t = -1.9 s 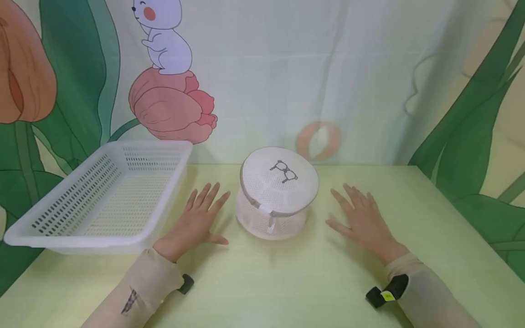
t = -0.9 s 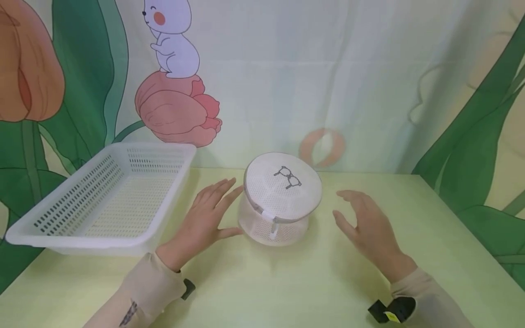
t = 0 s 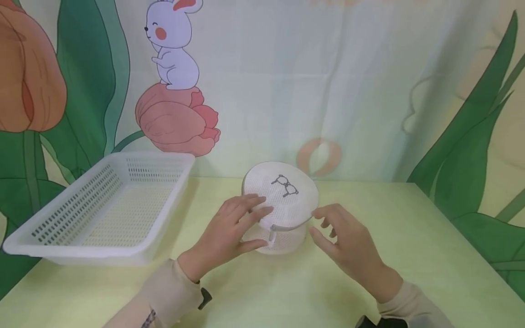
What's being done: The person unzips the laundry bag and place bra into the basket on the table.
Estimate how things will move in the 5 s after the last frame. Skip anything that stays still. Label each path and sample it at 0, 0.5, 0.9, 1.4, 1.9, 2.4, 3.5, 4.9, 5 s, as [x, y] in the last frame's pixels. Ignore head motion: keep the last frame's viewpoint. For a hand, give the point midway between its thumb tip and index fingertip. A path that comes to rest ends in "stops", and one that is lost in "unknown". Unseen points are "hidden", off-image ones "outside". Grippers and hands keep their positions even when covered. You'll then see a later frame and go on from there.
left hand: [269, 221] [276, 221] [276, 220] [273, 216] [275, 214] [277, 215] [275, 218] stops
right hand: [310, 219] [294, 224] [283, 231] [279, 236] [276, 234] [277, 232] [280, 229] stops

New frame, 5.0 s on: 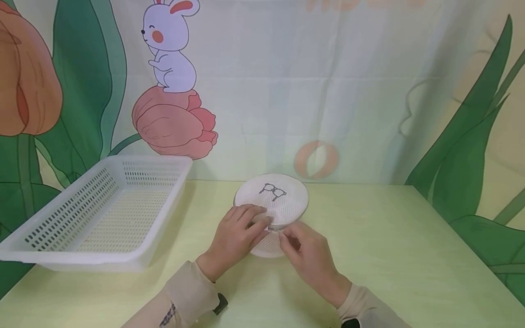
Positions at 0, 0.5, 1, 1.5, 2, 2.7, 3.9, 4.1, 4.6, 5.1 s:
left hand: [270, 219] [268, 219] [265, 217] [262, 219] [261, 218] [260, 216] [254, 213] [254, 213] [250, 211] [246, 209]

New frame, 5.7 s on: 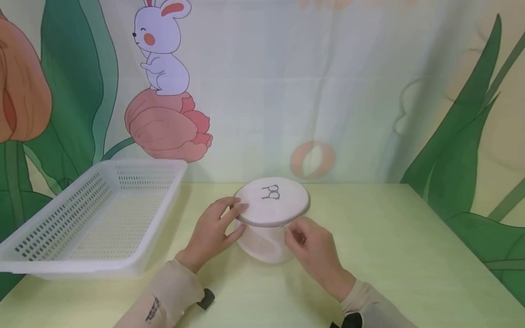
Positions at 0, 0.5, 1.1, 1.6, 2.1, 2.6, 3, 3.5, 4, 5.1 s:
left hand: [246, 212] [260, 216] [268, 220] [270, 223] [268, 223] [268, 223] [268, 223] [267, 223] [265, 222] [262, 221]
right hand: [288, 229] [288, 229] [286, 228] [282, 231] [278, 234] stops

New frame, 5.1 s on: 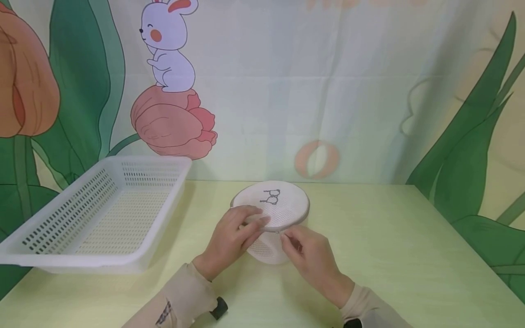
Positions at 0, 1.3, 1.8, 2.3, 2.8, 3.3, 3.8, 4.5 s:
left hand: [266, 220] [259, 216] [256, 214] [253, 214] [250, 212] [249, 211] [247, 211] [252, 211]
right hand: [283, 234] [288, 229] [288, 229] [288, 229] [290, 227] stops

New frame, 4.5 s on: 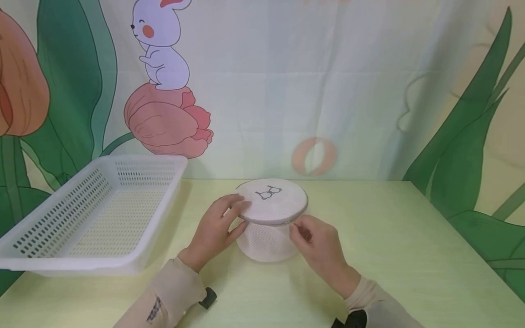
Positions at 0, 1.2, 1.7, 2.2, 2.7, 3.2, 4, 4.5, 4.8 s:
left hand: [249, 209] [274, 223] [272, 225] [271, 224] [271, 225] [269, 224] [265, 222] stops
right hand: [291, 225] [285, 230] [280, 232] [278, 236] [278, 236] [279, 235] [281, 233] stops

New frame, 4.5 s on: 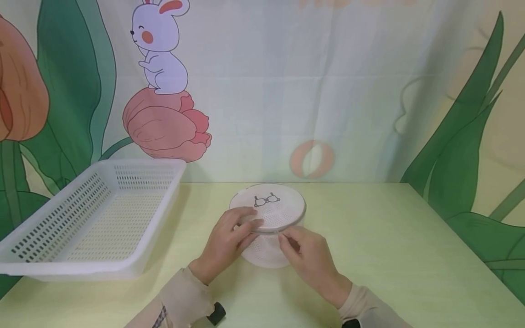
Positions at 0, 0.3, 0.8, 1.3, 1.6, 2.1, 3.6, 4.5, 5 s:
left hand: [261, 223] [260, 223] [259, 222] [257, 221] [256, 221] [254, 219] [249, 215] [259, 219] [268, 225]

